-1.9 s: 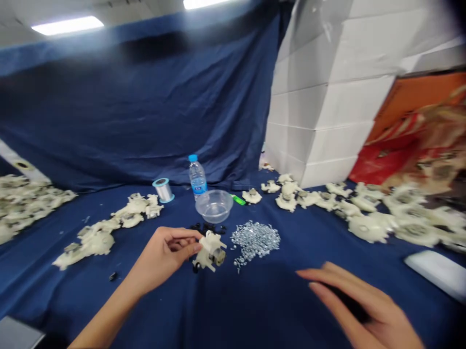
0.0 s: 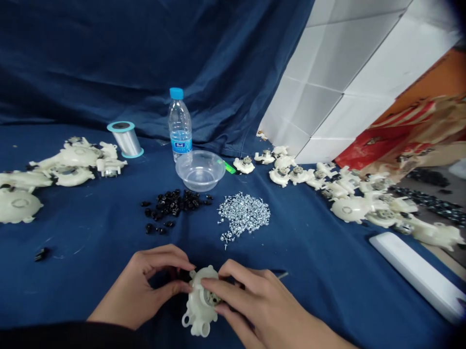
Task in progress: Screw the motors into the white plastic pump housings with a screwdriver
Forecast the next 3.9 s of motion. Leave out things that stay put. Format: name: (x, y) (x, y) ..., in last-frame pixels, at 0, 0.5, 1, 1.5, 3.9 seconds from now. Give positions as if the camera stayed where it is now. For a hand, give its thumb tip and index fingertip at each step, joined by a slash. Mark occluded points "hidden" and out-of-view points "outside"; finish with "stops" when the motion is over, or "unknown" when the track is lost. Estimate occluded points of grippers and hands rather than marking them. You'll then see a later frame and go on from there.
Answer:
white plastic pump housing with motor: (202, 301) (206, 286) (209, 289) stops
black-handled screwdriver: (251, 284) (251, 293) (250, 303) (268, 305) (278, 240)
small black plastic clip: hidden (177, 265) (205, 296) hidden (230, 291)
left hand: (190, 280)/(196, 272) (179, 270)/(185, 258) (219, 295)/(218, 278) (221, 297)/(224, 273) (219, 286)/(223, 285)
right hand: (221, 307)/(198, 287) (217, 320)/(211, 277) (221, 305)/(207, 277) (241, 294)/(222, 295) (259, 234)/(260, 236)

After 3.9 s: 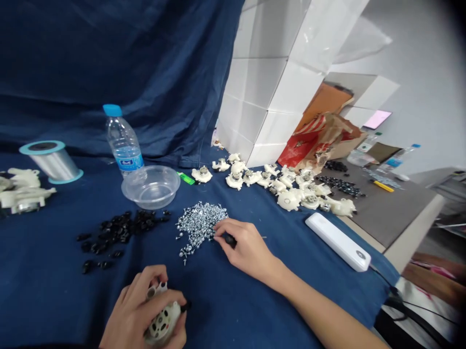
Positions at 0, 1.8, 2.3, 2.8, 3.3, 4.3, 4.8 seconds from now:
black-handled screwdriver: (230, 239) hidden hidden (261, 265) (209, 292) (199, 288) (197, 287)
small silver screw: hidden hidden hidden (215, 299) (198, 305) (178, 312) (176, 316)

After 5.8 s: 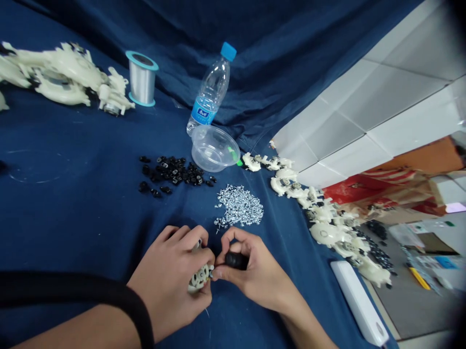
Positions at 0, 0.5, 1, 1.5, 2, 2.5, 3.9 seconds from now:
black-handled screwdriver: (235, 261) (234, 262) (235, 262) (234, 259) (236, 255) (314, 262) (301, 277)
right hand: (209, 278)/(223, 255) (211, 279)/(221, 260) (208, 283)/(220, 257) (206, 280)/(221, 254) (206, 277)/(221, 254) (342, 258)/(323, 245) (291, 287)/(285, 256)

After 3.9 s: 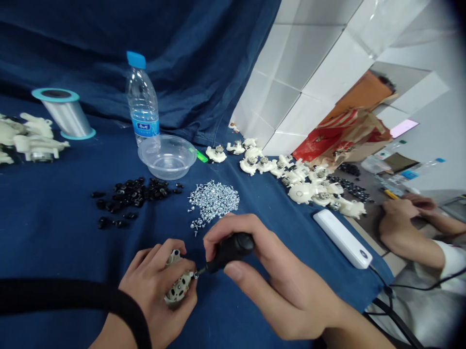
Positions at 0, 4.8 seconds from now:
black-handled screwdriver: (227, 252) (236, 273)
right hand: (224, 264)/(205, 242) (246, 269)/(247, 258)

